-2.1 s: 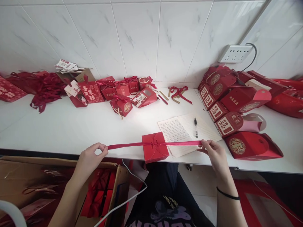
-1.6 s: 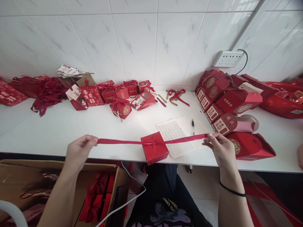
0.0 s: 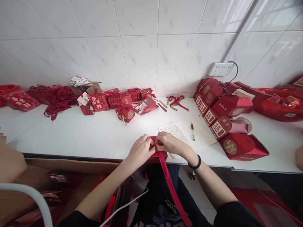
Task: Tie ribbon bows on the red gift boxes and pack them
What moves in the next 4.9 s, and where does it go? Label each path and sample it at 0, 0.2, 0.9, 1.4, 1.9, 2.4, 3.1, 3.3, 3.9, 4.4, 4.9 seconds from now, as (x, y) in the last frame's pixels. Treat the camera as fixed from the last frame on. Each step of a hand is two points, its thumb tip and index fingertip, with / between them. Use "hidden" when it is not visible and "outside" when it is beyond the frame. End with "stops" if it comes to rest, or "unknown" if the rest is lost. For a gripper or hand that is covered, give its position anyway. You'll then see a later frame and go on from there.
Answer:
small square red gift box: (155, 150) (157, 149) (158, 148) (158, 148) (157, 147) (153, 147) (155, 149) (155, 150) (155, 149) (155, 147) (162, 143)
red satin ribbon: (160, 154) (160, 153) (160, 151) (159, 146) (158, 146) (155, 143) (156, 138) (156, 138) (162, 140) (161, 139) (170, 136)
left hand: (152, 146)/(151, 147) (152, 143)/(152, 146) (153, 140)/(154, 142) (155, 141)/(156, 142) (147, 139)/(152, 140) (145, 134)/(147, 133) (128, 111)/(133, 117) (131, 106)/(138, 112) (143, 119)/(147, 124) (138, 108)/(142, 115) (155, 90)/(160, 100)
right hand: (160, 145)/(160, 147) (162, 145)/(162, 146) (160, 143)/(161, 144) (161, 141)/(162, 144) (162, 142)/(167, 148) (155, 142)/(157, 146) (199, 127)/(194, 129) (198, 125)/(197, 122) (235, 129)/(229, 129) (201, 146)/(201, 141) (225, 130)/(221, 131)

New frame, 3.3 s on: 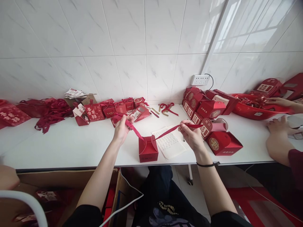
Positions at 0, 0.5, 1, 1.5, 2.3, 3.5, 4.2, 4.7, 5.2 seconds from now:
small square red gift box: (148, 149) (148, 149) (149, 147) (153, 142) (189, 143) (200, 139) (210, 137) (205, 140) (208, 142)
red satin ribbon: (148, 139) (154, 141) (154, 141) (160, 136) (197, 134) (205, 136) (218, 129) (210, 128) (210, 120)
left hand: (126, 114)/(132, 119) (137, 124)/(141, 129) (132, 115)/(136, 121) (146, 99)/(150, 108) (177, 98)/(178, 109) (198, 95)/(201, 107) (199, 113)/(201, 109) (199, 105)/(196, 109) (214, 106)/(211, 111)
right hand: (182, 125)/(182, 123) (208, 126)/(206, 127) (188, 144)/(189, 141) (202, 128)/(201, 129) unknown

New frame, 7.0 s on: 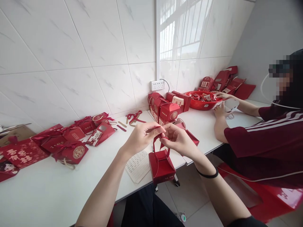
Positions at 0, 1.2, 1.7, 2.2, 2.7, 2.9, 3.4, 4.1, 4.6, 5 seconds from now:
red satin ribbon: (160, 141) (159, 154) (162, 158) (163, 160) (163, 160) (162, 162) stops
left hand: (164, 129)/(165, 134) (127, 152)/(130, 153) (123, 160)/(125, 162) (125, 165)/(122, 163) (155, 166)/(155, 169) (153, 163)/(151, 172) (153, 168)/(149, 179) (150, 165)/(141, 173) (145, 159)/(137, 171) (138, 144)/(134, 154)
right hand: (160, 139)/(161, 134) (196, 143)/(206, 133) (203, 147)/(212, 139) (203, 151)/(208, 145) (171, 154)/(175, 162) (170, 159)/(177, 166) (173, 160)/(178, 167) (173, 158)/(179, 164) (174, 157)/(184, 165) (180, 145)/(180, 153)

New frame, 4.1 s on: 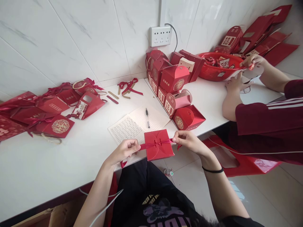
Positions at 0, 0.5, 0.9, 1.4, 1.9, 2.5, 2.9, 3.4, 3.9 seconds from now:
small square red gift box: (159, 145) (158, 147) (158, 158) (154, 166) (156, 165) (156, 149) (157, 150) (157, 152) (155, 150)
red satin ribbon: (158, 143) (157, 144) (158, 151) (154, 135) (156, 143) (156, 146) stops
left hand: (142, 145)/(133, 151) (136, 140)/(127, 152) (124, 125)/(120, 136) (137, 118)/(152, 111) (136, 116)/(145, 107) (128, 137)/(122, 147) (144, 149)/(141, 149) (145, 151)/(136, 156) (142, 149)/(135, 155)
right hand: (171, 139)/(176, 144) (173, 139)/(182, 146) (186, 130)/(182, 137) (176, 120)/(160, 115) (191, 117)/(179, 126) (173, 144)/(177, 150) (167, 151)/(175, 157) (168, 144)/(174, 152) (171, 147)/(175, 152)

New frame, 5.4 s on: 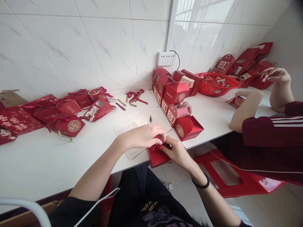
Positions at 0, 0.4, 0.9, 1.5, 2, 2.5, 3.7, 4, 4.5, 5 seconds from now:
small square red gift box: (159, 154) (159, 152) (159, 152) (161, 150) (163, 149) (161, 149) (163, 148) (162, 147) (161, 147) (165, 151)
left hand: (159, 140)/(162, 145) (158, 140)/(158, 142) (159, 145)/(157, 147) (160, 145)/(159, 148) (160, 141)/(164, 147) (158, 140)/(162, 147) (156, 151)/(156, 155) (154, 147)/(155, 153) (150, 146)/(151, 150) (154, 148)/(152, 154)
right hand: (161, 145)/(159, 147) (159, 143)/(164, 145) (160, 143)/(164, 145) (162, 142)/(165, 143) (165, 140)/(164, 141) (166, 144)/(165, 146) (169, 144)/(176, 154) (167, 145)/(172, 152) (172, 144)/(175, 151) (167, 136)/(168, 139)

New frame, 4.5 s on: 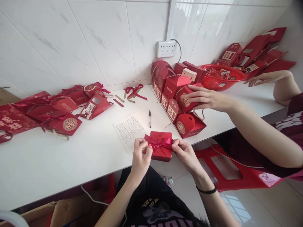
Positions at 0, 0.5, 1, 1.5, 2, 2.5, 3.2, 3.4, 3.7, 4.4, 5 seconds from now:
small square red gift box: (160, 146) (164, 151) (158, 155) (154, 153) (152, 152) (155, 151) stops
red satin ribbon: (160, 144) (161, 145) (156, 151) (152, 150) (151, 149) (154, 148) (156, 148) stops
left hand: (149, 145)/(150, 150) (153, 148)/(151, 155) (146, 153)/(152, 153) (146, 154)/(152, 149) (145, 152)/(141, 155) (147, 152)/(143, 158) (146, 148)/(140, 157) stops
right hand: (172, 143)/(175, 150) (167, 135)/(168, 138) (146, 135)/(148, 139) (159, 143)/(165, 146) (161, 154)/(164, 150) (162, 152)/(172, 161) (167, 150)/(175, 158) (165, 150)/(174, 160) (165, 150)/(174, 159) (168, 148)/(177, 155) (167, 147)/(175, 158)

